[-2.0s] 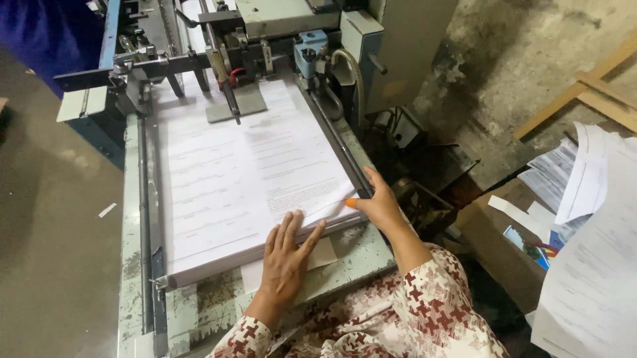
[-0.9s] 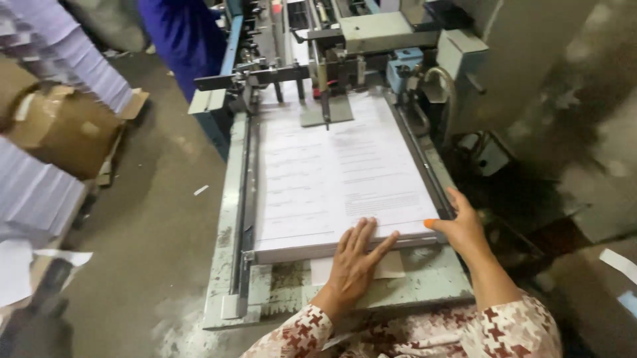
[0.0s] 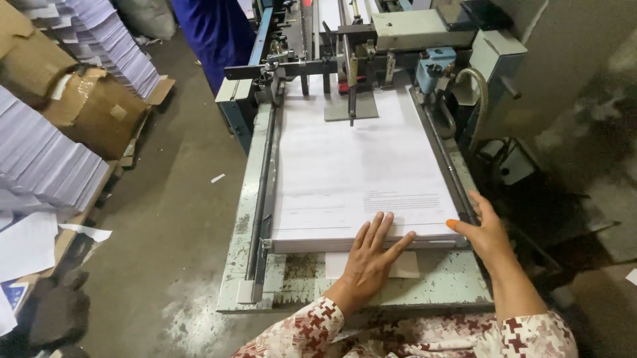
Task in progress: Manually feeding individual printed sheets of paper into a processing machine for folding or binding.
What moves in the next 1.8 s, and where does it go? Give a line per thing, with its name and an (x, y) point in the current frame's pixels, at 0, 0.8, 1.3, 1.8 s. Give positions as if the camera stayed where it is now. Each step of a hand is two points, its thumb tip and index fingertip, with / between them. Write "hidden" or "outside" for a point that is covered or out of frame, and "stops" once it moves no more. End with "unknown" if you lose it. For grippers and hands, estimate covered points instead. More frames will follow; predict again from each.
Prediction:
printed white paper sheet: hidden (358, 169) (354, 128) hidden
left hand: (377, 256)/(412, 233) (381, 252)/(414, 231) (375, 254)/(412, 230) (396, 257)/(407, 229)
right hand: (450, 220)/(468, 190) (444, 219)/(472, 191) (461, 214)/(471, 183) (457, 229)/(431, 204)

